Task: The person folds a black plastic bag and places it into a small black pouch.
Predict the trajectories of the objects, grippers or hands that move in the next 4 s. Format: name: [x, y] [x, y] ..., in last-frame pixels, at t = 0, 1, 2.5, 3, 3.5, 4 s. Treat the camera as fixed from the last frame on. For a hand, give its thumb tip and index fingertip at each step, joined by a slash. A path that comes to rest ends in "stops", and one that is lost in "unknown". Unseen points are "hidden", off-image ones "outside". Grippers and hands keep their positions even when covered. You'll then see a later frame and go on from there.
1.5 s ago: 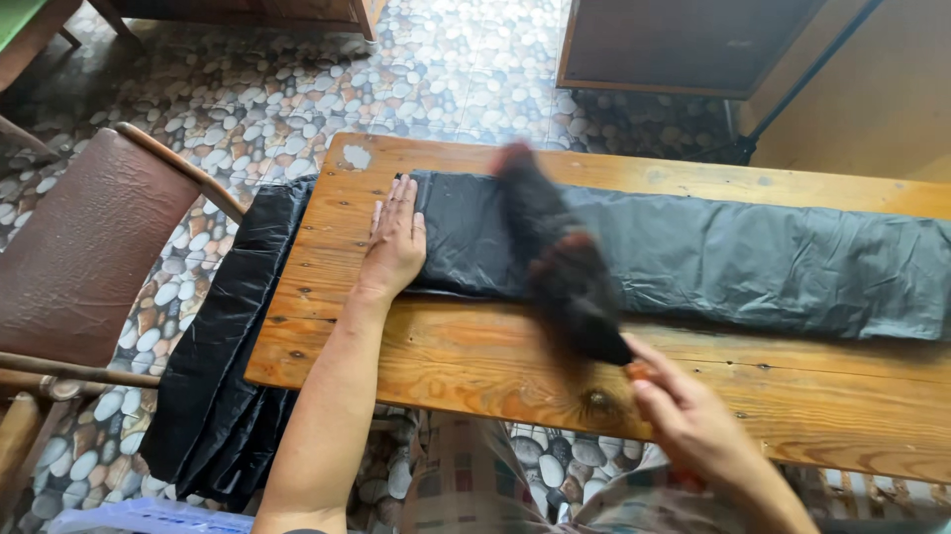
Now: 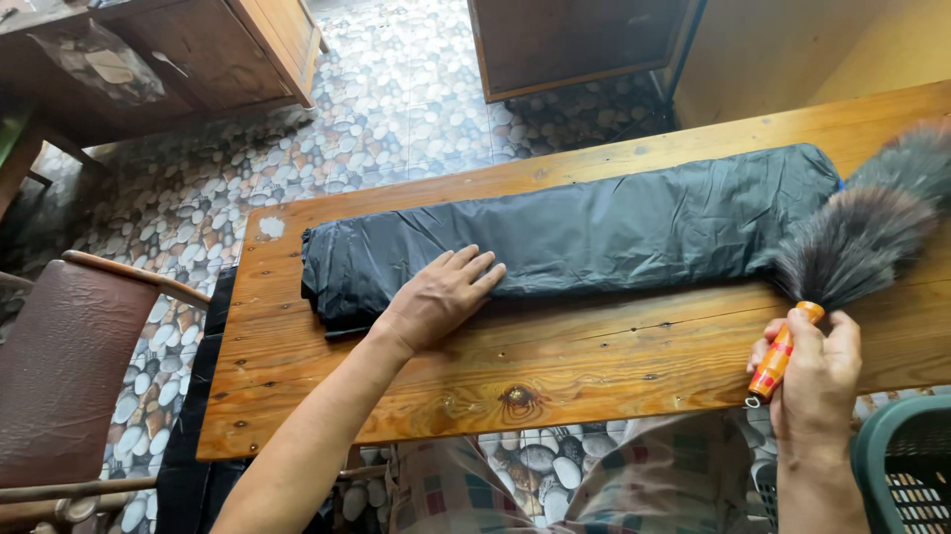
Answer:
black plastic bag: [580, 237] [566, 218] [536, 240] [536, 240] [536, 240] [547, 245]
feather duster with orange handle: [862, 237] [581, 339] [713, 237] [397, 301] [604, 229] [828, 152]
left hand: [481, 290]/[498, 269] [451, 186]/[482, 184] [407, 291]/[384, 258] [346, 286]/[320, 254] [349, 287]/[322, 252] [336, 258]/[285, 259]
right hand: [798, 314]/[815, 311] [691, 460]/[667, 435] [824, 304]/[833, 259] [559, 370]/[535, 313] unknown

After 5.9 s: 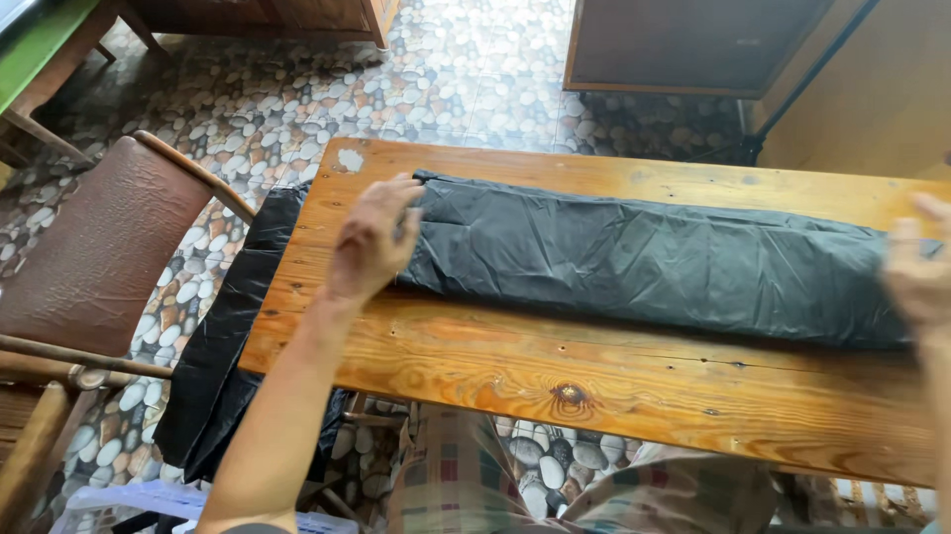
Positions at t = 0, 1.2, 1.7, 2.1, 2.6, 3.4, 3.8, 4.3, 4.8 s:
left hand: [420, 218]/[429, 193] [467, 216]/[451, 189] [401, 190]/[384, 196] [413, 211]/[392, 210] [397, 196]/[375, 183] [498, 260]/[488, 210] [465, 226]/[446, 193] [449, 219]/[440, 190] [573, 247]/[571, 214]

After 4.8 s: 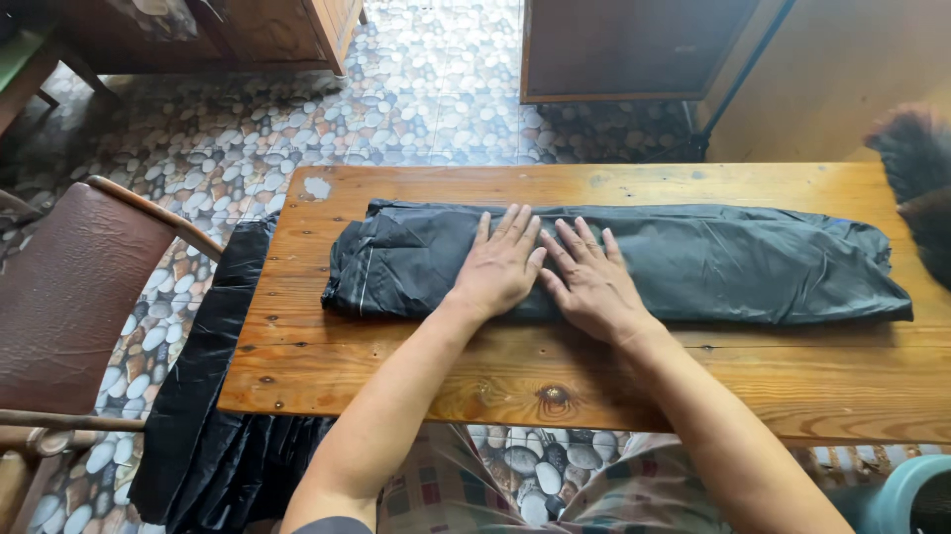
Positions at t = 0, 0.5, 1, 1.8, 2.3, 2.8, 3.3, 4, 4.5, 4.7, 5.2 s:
black plastic bag: [617, 264] [617, 264] [617, 264] [617, 264] [617, 264] [595, 269] [592, 265] [649, 265] [667, 262] stops
left hand: [544, 253]/[540, 220] [428, 236]/[413, 206] [410, 229]/[397, 204] [407, 230]/[396, 207] [361, 238]/[329, 223] [348, 286]/[296, 293] [406, 283]/[360, 263] [441, 317]/[454, 262] [482, 245]/[463, 212] [498, 250]/[481, 219] [477, 247]/[461, 201]
right hand: [548, 273]/[550, 232] [781, 236]/[800, 218] [794, 238]/[808, 222] [419, 248]/[430, 216] [413, 257]/[422, 225] [419, 260]/[424, 226] [421, 261]/[425, 225] [487, 219]/[491, 191] [479, 275]/[474, 242] [492, 269]/[488, 233] [444, 290]/[467, 238]

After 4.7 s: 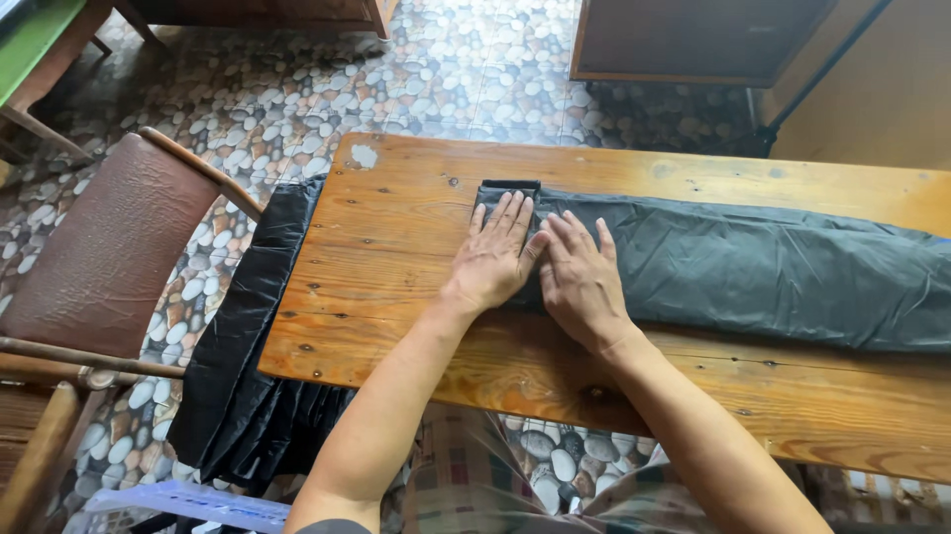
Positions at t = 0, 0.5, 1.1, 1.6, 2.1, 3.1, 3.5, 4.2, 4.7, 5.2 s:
black plastic bag: [721, 271] [717, 269] [712, 270] [716, 270] [711, 270] [741, 267] [752, 272] stops
left hand: [550, 239]/[532, 204] [527, 233]/[515, 184] [491, 252]/[467, 256] [494, 253]/[466, 227] [508, 263]/[463, 231] [559, 296]/[518, 228] [572, 318]/[558, 240] [555, 299]/[589, 252] [598, 258]/[598, 213] [609, 248]/[601, 214]
right hand: [542, 258]/[541, 220] [492, 276]/[520, 224] [510, 272]/[525, 233] [527, 265]/[529, 222] [534, 250]/[549, 217] [565, 250]/[574, 230] [586, 214]/[596, 209] [628, 246]/[639, 216] [618, 249]/[631, 213] [608, 253]/[624, 222]

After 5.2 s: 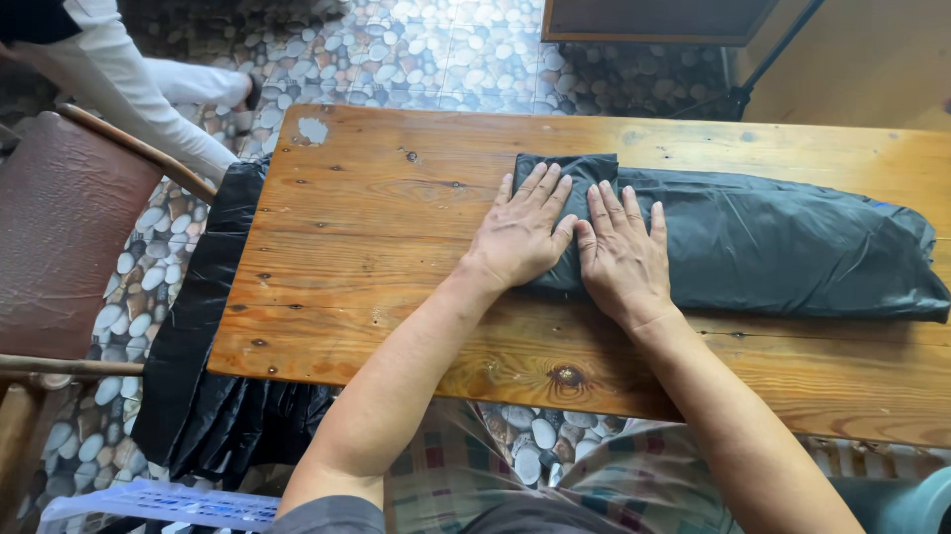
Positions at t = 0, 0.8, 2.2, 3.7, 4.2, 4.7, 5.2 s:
left hand: [577, 220]/[569, 183] [570, 231]/[582, 185] [598, 236]/[593, 193] [645, 254]/[629, 202] stops
right hand: [577, 225]/[593, 191] [591, 227]/[598, 193] [762, 223]/[771, 193] [817, 213]/[817, 190] unknown

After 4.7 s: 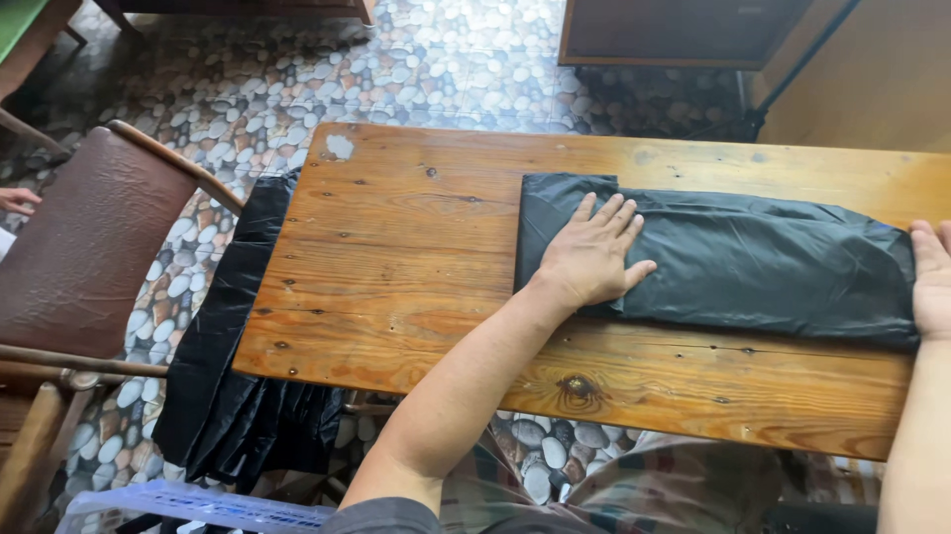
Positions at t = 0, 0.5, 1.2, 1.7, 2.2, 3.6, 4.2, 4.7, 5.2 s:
black plastic bag: [721, 260] [721, 260] [721, 260] [736, 256] [750, 254] [648, 245] [646, 243] [641, 248] [637, 245]
left hand: [656, 266]/[641, 216] [655, 265]/[641, 216] [658, 263]/[643, 214] [658, 262]/[642, 214] [656, 263]/[642, 215] [616, 323]/[611, 233] [607, 308]/[650, 255] [605, 307]/[639, 268] [605, 304]/[636, 249]

